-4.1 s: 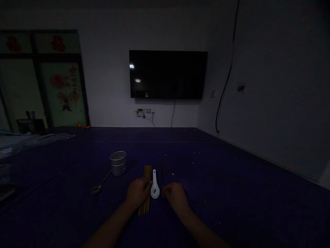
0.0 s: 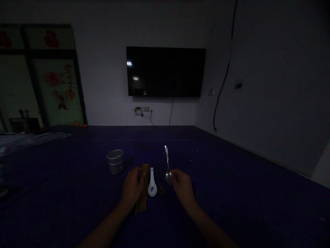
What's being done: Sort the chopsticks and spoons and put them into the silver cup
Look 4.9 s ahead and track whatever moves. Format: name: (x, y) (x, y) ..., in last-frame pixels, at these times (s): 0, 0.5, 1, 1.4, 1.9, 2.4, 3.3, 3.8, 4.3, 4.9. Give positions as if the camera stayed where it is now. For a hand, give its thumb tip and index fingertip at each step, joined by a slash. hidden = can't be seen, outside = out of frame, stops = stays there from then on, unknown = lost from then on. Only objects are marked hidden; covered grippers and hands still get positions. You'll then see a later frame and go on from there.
shiny metal spoon: (168, 167) (167, 176) (166, 179) (167, 179) (167, 179) (166, 179) (166, 175) stops
pair of wooden chopsticks: (140, 191) (140, 191) (140, 191) (140, 191) (138, 188) (136, 188) (135, 188) (137, 172) stops
pair of wooden chopsticks: (143, 191) (143, 191) (143, 191) (143, 191) (141, 188) (139, 188) (137, 188) (140, 171) stops
pair of wooden chopsticks: (145, 189) (145, 189) (145, 189) (145, 189) (144, 188) (142, 188) (140, 188) (143, 171) stops
left hand: (144, 174)/(144, 171) (147, 181)/(142, 176) (147, 181)/(144, 178) (147, 181)/(143, 179) (146, 181)/(142, 179) (144, 181)/(140, 179) (144, 178)/(140, 177) (156, 193)/(159, 185) (151, 193)/(154, 185) (153, 194)/(157, 185)
right hand: (172, 173)/(167, 175) (174, 184)/(170, 187) (174, 186)/(170, 188) (174, 186)/(171, 189) (174, 187)/(171, 190) (173, 185)/(171, 189) (167, 180)/(171, 189) (167, 180)/(171, 189) (167, 181)/(170, 189) (164, 184)/(162, 187)

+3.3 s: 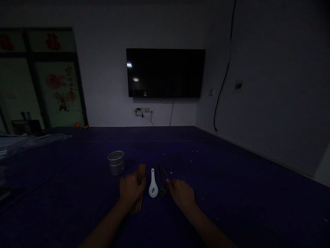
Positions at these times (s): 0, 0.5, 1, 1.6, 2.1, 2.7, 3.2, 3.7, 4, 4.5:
white ceramic spoon: (153, 185) (153, 185) (148, 184) (147, 184) (147, 173) stops
pair of wooden chopsticks: (136, 189) (138, 173) stops
pair of wooden chopsticks: (138, 189) (141, 172) stops
pair of wooden chopsticks: (141, 189) (144, 171) stops
left hand: (145, 179)/(141, 178) (157, 194)/(160, 185) (152, 194)/(155, 186) (154, 195)/(158, 186) (161, 201)/(166, 196) (158, 199)/(158, 199) (155, 199)/(156, 198) (156, 199)/(156, 198) (155, 198)/(156, 198) (135, 169)/(134, 161)
right hand: (168, 180)/(172, 189) (168, 181)/(172, 189) (168, 181)/(171, 190) (165, 184)/(163, 188) (174, 186)/(171, 189) (173, 190)/(167, 192) (169, 190)/(162, 192) (168, 191)/(162, 193) (169, 191)/(162, 194) (170, 188)/(161, 187)

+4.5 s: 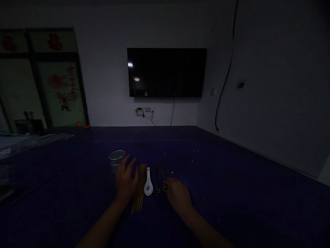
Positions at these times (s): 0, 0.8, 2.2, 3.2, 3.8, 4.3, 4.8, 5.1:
silver cup: (117, 161) (117, 161) (170, 170) (183, 168) stops
left hand: (136, 168)/(136, 160) (123, 165)/(105, 160) (160, 187)/(155, 167) (137, 175)/(136, 178) (137, 176)/(137, 179) (140, 176)/(136, 182) stops
right hand: (171, 188)/(162, 186) (169, 185)/(160, 181) (166, 178)/(175, 162) (177, 175)/(188, 164) (175, 173)/(195, 161) (161, 182)/(157, 181) (162, 179)/(160, 187) (161, 180)/(160, 187)

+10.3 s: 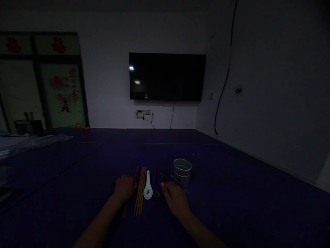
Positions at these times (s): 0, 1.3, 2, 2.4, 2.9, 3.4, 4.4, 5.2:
pair of wooden chopsticks: (130, 192) (167, 185) (197, 149) (191, 154) (189, 159) stops
left hand: (134, 183)/(133, 185) (162, 191)/(157, 194) (135, 170)/(136, 176) (139, 169)/(140, 176) (137, 170)/(137, 178) (138, 174)/(137, 179) (137, 174)/(137, 179) (141, 179)/(138, 183)
right hand: (162, 183)/(161, 193) (170, 172)/(166, 180) (196, 145)/(194, 152) (190, 150)/(192, 158) (188, 158)/(189, 162) (188, 158)/(189, 162) (186, 156)/(192, 162) (155, 187)/(155, 192)

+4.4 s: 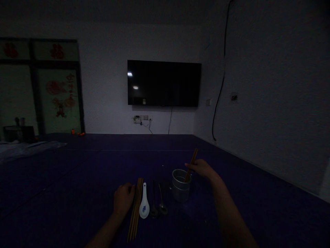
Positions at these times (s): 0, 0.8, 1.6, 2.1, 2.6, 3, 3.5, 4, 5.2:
left hand: (133, 185)/(133, 191) (137, 192)/(134, 196) (137, 193)/(134, 196) (135, 193)/(133, 195) (137, 193)/(132, 197) (138, 194)/(132, 199) (136, 194)/(132, 197) (137, 195)/(132, 199) (136, 195)/(133, 196)
right hand: (185, 165)/(191, 172) (152, 202)/(152, 207) (157, 193)/(156, 201) (158, 192)/(159, 201) (158, 192)/(159, 202) (158, 193)/(159, 202) (158, 193)/(159, 202) (157, 193)/(158, 203) (155, 195)/(157, 206)

